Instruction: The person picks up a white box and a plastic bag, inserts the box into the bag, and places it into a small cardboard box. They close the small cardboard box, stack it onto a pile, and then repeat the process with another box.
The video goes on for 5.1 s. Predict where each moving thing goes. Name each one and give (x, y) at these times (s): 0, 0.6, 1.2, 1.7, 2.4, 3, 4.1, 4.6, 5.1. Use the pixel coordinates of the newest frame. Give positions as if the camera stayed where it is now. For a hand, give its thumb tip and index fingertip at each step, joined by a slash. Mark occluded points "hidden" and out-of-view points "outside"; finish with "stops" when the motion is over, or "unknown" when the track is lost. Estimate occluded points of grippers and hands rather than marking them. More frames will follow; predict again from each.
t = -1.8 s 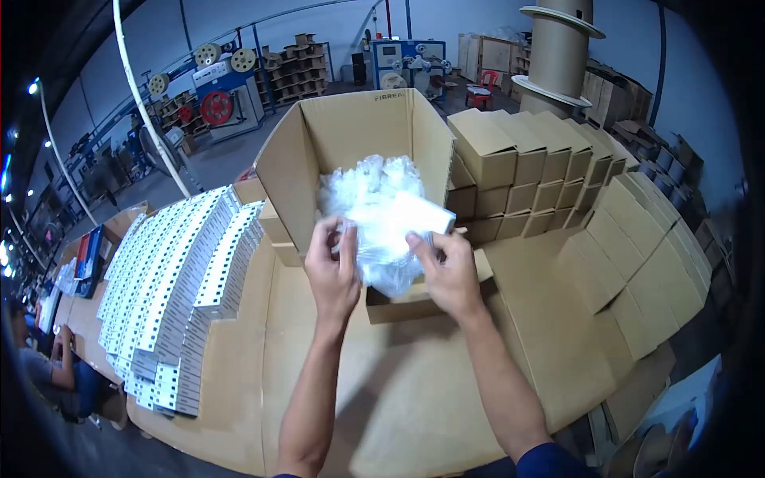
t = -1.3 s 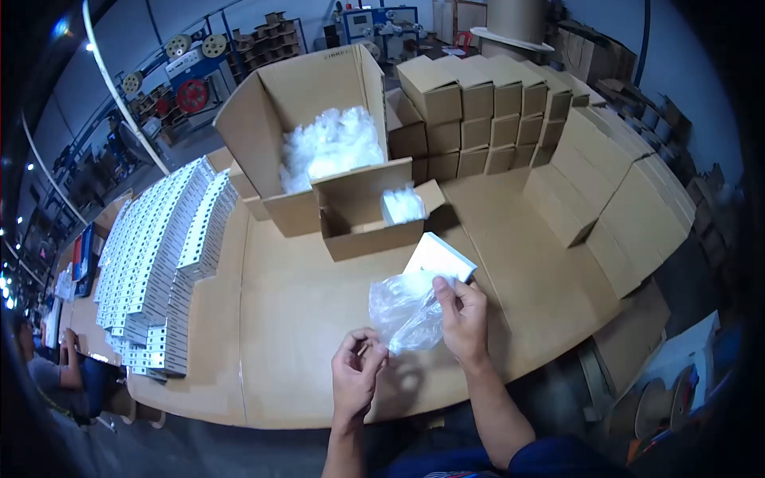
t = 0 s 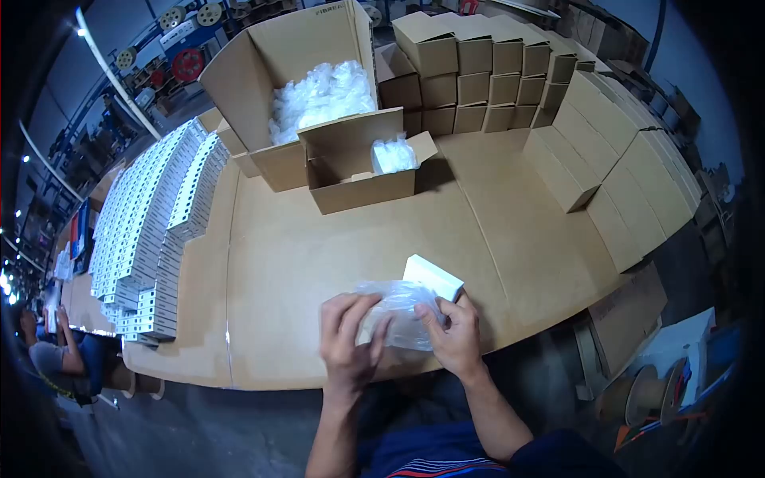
white box with logo: (432, 281) (430, 303) (455, 290) (446, 299) (414, 296) (411, 309) (389, 301) (403, 321) (404, 325)
clear plastic bag: (398, 313) (401, 330) (408, 294) (396, 307) (399, 332) (415, 341) (400, 334) (401, 319) (399, 322)
left hand: (382, 312)/(373, 295) (377, 285)/(369, 280) (407, 325)/(394, 304) (407, 323)/(389, 298) (402, 346)/(392, 323) (411, 348)/(398, 322) (360, 318)/(371, 299) (360, 324)/(368, 295) (377, 315)/(388, 309)
right hand: (415, 309)/(421, 309) (425, 334)/(430, 329) (441, 309)/(443, 312) (431, 328)/(434, 324) (444, 298)/(437, 294) (437, 291)/(424, 276) (424, 312)/(425, 301) (436, 305)/(440, 307) (431, 305)/(436, 292)

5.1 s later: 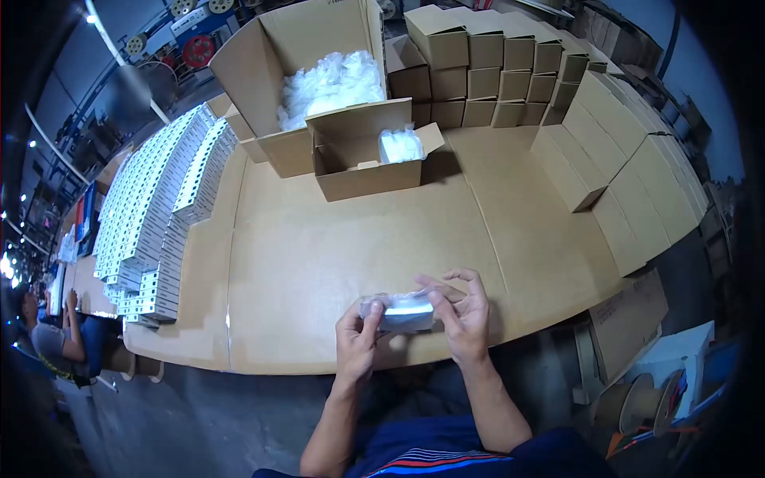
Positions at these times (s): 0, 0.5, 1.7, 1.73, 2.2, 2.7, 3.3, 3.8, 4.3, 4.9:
white box with logo: (403, 314) (400, 315) (390, 297) (388, 297) (385, 183) (375, 139) (379, 155) stops
clear plastic bag: (398, 311) (397, 309) (384, 298) (382, 298) (380, 181) (373, 136) (378, 152) stops
left hand: (376, 303)/(387, 297) (360, 302)/(368, 309) (376, 308)/(358, 285) (375, 307)/(357, 284) (355, 224)/(339, 196) (368, 187)/(357, 164) (365, 194)/(360, 172) (278, 223)/(267, 201) (186, 221)/(176, 204) (183, 231)/(178, 220)
right hand: (430, 295)/(436, 282) (415, 325)/(411, 302) (407, 302)/(407, 282) (406, 302)/(405, 284) (406, 195)/(411, 186) (377, 149)/(381, 138) (377, 158)/(384, 160) (359, 165)/(366, 132) (207, 205)/(186, 186) (198, 194)/(181, 169)

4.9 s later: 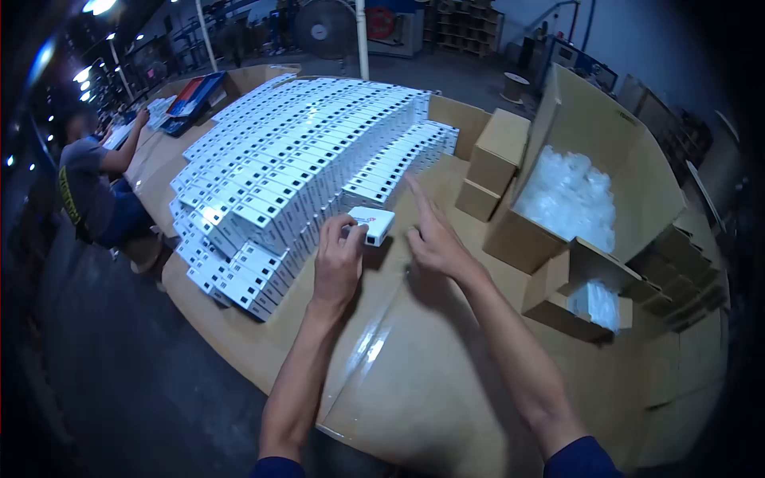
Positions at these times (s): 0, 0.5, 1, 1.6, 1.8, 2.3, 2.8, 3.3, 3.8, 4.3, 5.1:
white box with logo: (371, 223) (563, 283) (657, 190) (623, 189) (628, 194) (659, 327) (602, 416) (567, 432) (581, 440) (567, 432) (575, 424)
clear plastic bag: hidden hidden hidden (608, 188) (609, 192) (608, 352) (561, 460) (547, 450) (564, 463) (554, 458) (560, 429)
left hand: (358, 245)/(362, 230) (546, 312)/(547, 298) (590, 234)/(606, 231) (609, 182)/(601, 182) (597, 170)/(590, 167) (607, 338)/(593, 350) (560, 451)/(553, 448) (542, 439)/(536, 433) outside/(579, 459) (573, 439)/(594, 417) (549, 448)/(540, 438)
right hand: (412, 219)/(412, 174) (573, 301)/(560, 296) (656, 208)/(649, 191) (617, 196)/(614, 193) (628, 198)/(621, 206) (631, 385)/(654, 351) (589, 450)/(593, 445) (548, 460)/(555, 450) (558, 471)/(571, 462) (555, 459)/(558, 453) (566, 443)/(557, 439)

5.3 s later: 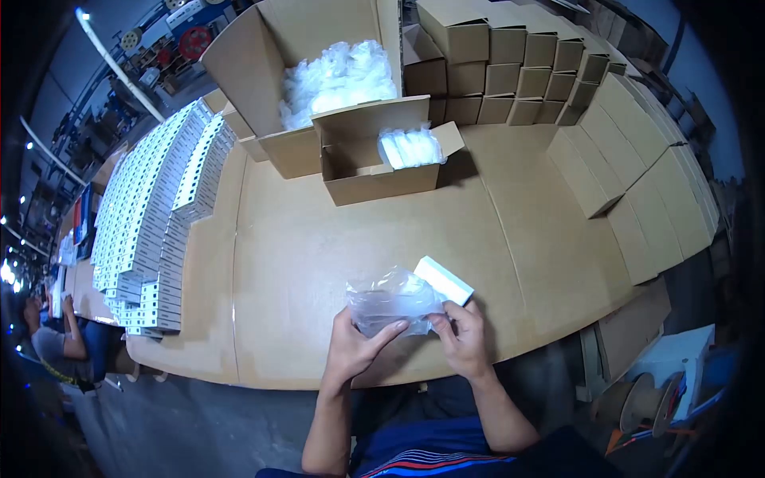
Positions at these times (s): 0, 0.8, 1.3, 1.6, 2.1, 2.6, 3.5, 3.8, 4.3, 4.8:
white box with logo: (442, 282) (420, 291) (413, 295) (396, 301) (401, 301) (404, 303) (402, 309) (408, 309) (393, 312) (397, 175)
clear plastic bag: (391, 304) (400, 330) (410, 332) (407, 329) (401, 297) (400, 305) (396, 306) (398, 311) (391, 315) (399, 172)
left hand: (402, 326)/(388, 300) (404, 336)/(399, 314) (402, 327)/(403, 314) (366, 313)/(389, 310) (363, 313)/(360, 273) (391, 311)/(379, 277) (355, 295)/(364, 308) (363, 301)/(368, 289) (395, 322)/(393, 307) (363, 230)/(344, 196)
right hand: (428, 316)/(430, 307) (435, 294)/(455, 268) (423, 280)/(433, 268) (435, 277)/(435, 260) (435, 299)/(435, 291) (414, 314)/(419, 289) (415, 321)/(411, 296) (420, 319)/(420, 299) (419, 326)/(415, 308) (425, 194)/(439, 188)

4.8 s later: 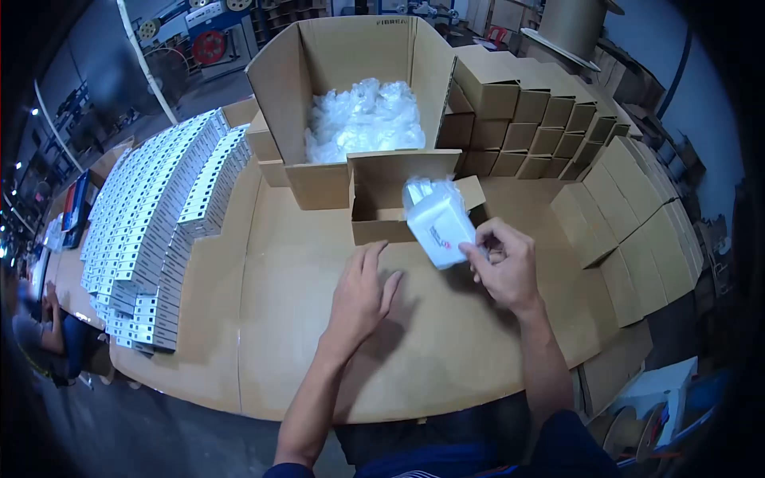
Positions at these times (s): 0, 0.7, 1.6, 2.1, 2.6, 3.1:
white box with logo: (442, 231) (406, 190) (387, 205) (387, 205) (387, 205) hidden
clear plastic bag: (439, 226) (407, 187) (385, 203) (385, 203) (385, 203) hidden
white box with logo: (195, 228) (195, 228) (195, 228) (195, 221) (199, 233) (330, 148)
left hand: (397, 276)/(382, 242) (403, 250)/(398, 224) (270, 279)/(249, 246) (206, 238)/(188, 215) (194, 248)/(190, 236) (299, 181)/(289, 166)
right hand: (463, 249)/(476, 245) (412, 206)/(419, 197) (339, 223)/(345, 178) (219, 219)/(194, 192) (219, 220)/(200, 192) (334, 160)/(317, 161)

